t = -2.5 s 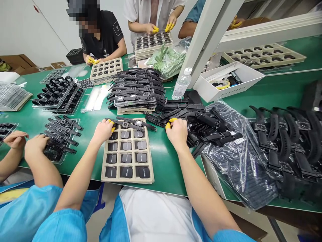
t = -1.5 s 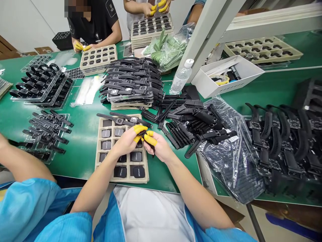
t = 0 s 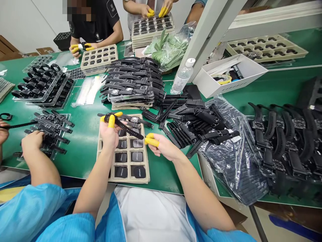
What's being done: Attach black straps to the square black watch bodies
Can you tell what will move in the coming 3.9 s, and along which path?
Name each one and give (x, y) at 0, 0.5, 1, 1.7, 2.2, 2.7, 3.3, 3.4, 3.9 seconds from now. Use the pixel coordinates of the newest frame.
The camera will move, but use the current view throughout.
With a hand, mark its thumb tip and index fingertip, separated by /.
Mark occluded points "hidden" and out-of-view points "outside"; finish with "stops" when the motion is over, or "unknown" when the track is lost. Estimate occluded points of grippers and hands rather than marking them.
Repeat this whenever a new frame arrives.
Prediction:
square black watch body: (110, 119) (143, 137) (143, 134) (146, 135) (111, 127) (107, 122) stops
black watch strap: (129, 130) (150, 143) (147, 138) (148, 137) (119, 130) (112, 123) stops
square black watch body: hidden hidden hidden hidden hidden hidden hidden (137, 130) (142, 134)
black watch strap: hidden hidden hidden hidden hidden (166, 122) (179, 128) (178, 133) (149, 143)
left hand: (118, 117)/(117, 117) (139, 140)/(151, 130) (140, 137)/(151, 129) (142, 140)/(150, 131) (105, 127)/(109, 127) (103, 118)/(102, 119) (135, 131)/(135, 134) (136, 131)/(135, 133) (137, 137)/(148, 131)
right hand: (144, 138)/(147, 142) (145, 139)/(147, 141) (147, 137)/(149, 139) (146, 137)/(148, 140) (156, 131)/(151, 128) (163, 130)/(159, 125) (189, 116)/(180, 119) (185, 117)/(177, 123) (143, 138)/(144, 140)

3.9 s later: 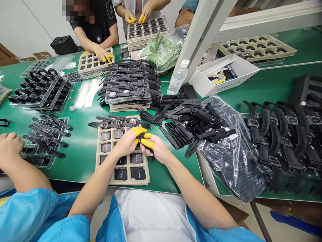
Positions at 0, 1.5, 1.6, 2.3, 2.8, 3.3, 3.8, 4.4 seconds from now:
square black watch body: (140, 135) (112, 120) (110, 119) (141, 134) (141, 137) (122, 127) (133, 131) (133, 132)
black watch strap: (147, 143) (129, 131) (127, 133) (146, 139) (144, 141) (132, 130) (138, 133) (138, 133)
black watch strap: hidden hidden hidden hidden hidden hidden (155, 121) (163, 127)
left hand: (135, 138)/(146, 131) (117, 120)/(116, 119) (119, 118)/(117, 117) (139, 137)/(148, 129) (140, 141)/(147, 134) (120, 130)/(125, 128) (120, 128)/(120, 127) (118, 135)/(118, 135)
right hand: (140, 139)/(142, 141) (143, 139)/(145, 144) (145, 136)/(147, 138) (145, 137)/(146, 139) (142, 138)/(145, 141) (147, 136)/(147, 139) (156, 126)/(152, 121) (169, 120)/(166, 115)

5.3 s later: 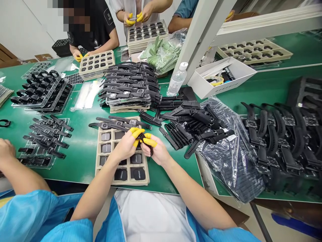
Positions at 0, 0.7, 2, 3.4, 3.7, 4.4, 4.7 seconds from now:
square black watch body: (139, 136) (133, 137) (141, 137) (120, 135) (120, 135) hidden hidden
black watch strap: (147, 144) (143, 140) (144, 140) (114, 132) (114, 132) hidden hidden
square black watch body: (106, 136) (106, 136) (106, 136) hidden (105, 137) (116, 136) (129, 136)
left hand: (136, 139)/(145, 131) (139, 138)/(138, 133) (139, 141)/(147, 131) (105, 136)/(105, 136) (105, 140)/(106, 140) (123, 136)/(123, 136) (134, 137)/(134, 135)
right hand: (143, 139)/(145, 141) (143, 138)/(142, 141) (144, 139)/(146, 141) (162, 125)/(160, 116) (178, 120)/(178, 115) (185, 124)/(180, 116) (182, 123)/(179, 116)

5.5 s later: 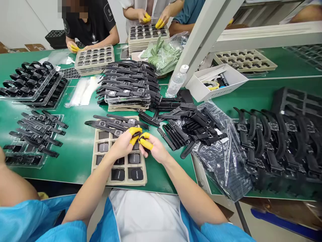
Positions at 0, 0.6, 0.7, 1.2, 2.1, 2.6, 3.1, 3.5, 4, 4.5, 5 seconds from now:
square black watch body: (136, 135) (138, 135) (139, 135) (141, 135) (105, 122) (139, 137) (140, 138) (139, 135) (103, 136) stops
black watch strap: (143, 143) (146, 144) (146, 144) (148, 142) (127, 134) (143, 144) (142, 142) (141, 141) (110, 137) (108, 136) (107, 135)
left hand: (134, 137)/(142, 131) (133, 138)/(143, 131) (133, 138)/(144, 130) (138, 138)/(144, 131) (113, 120)/(111, 120) (134, 140)/(145, 132) (138, 141)/(145, 133) (136, 140)/(142, 128) (97, 133)/(100, 135) (95, 129)/(93, 129) (134, 147)/(133, 148)
right hand: (140, 140)/(140, 142) (141, 137)/(143, 140) (142, 137)/(143, 139) (145, 134)/(146, 134) (140, 140)/(142, 145) (140, 140)/(142, 142) (141, 139)/(144, 141) (142, 138)/(143, 140) (171, 123)/(171, 115) (171, 122)/(172, 118) (171, 121)/(171, 118)

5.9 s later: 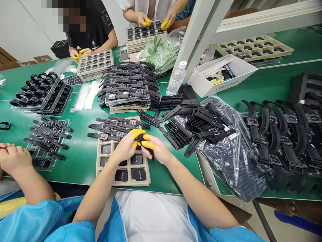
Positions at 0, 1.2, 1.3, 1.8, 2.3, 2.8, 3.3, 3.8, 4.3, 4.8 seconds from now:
square black watch body: (139, 138) (123, 130) (107, 126) (140, 137) (142, 138) (134, 135) (134, 144) stops
black watch strap: (148, 147) (137, 137) (128, 135) (146, 147) (144, 143) (142, 137) (140, 146) stops
square black watch body: hidden hidden hidden hidden hidden hidden hidden (121, 146) (127, 145) (145, 172)
black watch strap: hidden hidden hidden hidden hidden hidden hidden (185, 131) (181, 143) (157, 189)
left hand: (134, 141)/(145, 133) (126, 129)/(124, 126) (115, 124)/(114, 123) (136, 140)/(146, 131) (139, 142)/(147, 133) (129, 138)/(134, 127) (123, 140)/(125, 139) (118, 153)/(121, 149) (130, 150)/(131, 143) (141, 174)/(153, 166)
right hand: (142, 141)/(142, 143) (140, 141)/(141, 147) (141, 142)/(143, 146) (141, 141)/(144, 143) (142, 139)/(145, 141) (142, 142)/(142, 141) (150, 146)/(149, 147) (189, 136)/(190, 133) (180, 141)/(179, 138) (148, 177)/(149, 181)

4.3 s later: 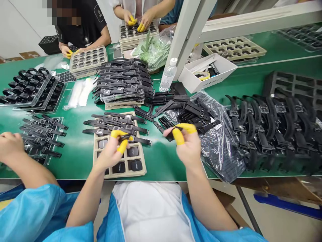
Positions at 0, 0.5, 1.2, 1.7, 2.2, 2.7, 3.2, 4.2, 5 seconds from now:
square black watch body: (123, 138) (141, 162) (141, 166) (140, 168) (111, 156) (136, 166) (139, 168) (106, 157) (104, 143)
black watch strap: (173, 133) (152, 176) (155, 180) (154, 180) (129, 166) (140, 171) (140, 175) (123, 159) (111, 139)
left hand: (126, 143)/(127, 136) (137, 165)/(148, 156) (140, 170)/(147, 159) (138, 173)/(146, 163) (118, 161)/(116, 156) (132, 166)/(137, 156) (136, 172)/(144, 160) (103, 157)/(110, 154) (100, 150)/(101, 147)
right hand: (172, 131)/(171, 129) (144, 166)/(145, 170) (145, 168)/(145, 171) (143, 170)/(144, 174) (141, 173)/(142, 181) (138, 173)/(141, 176) (142, 169)/(143, 172) (137, 163)/(136, 165) (184, 141)/(187, 138)

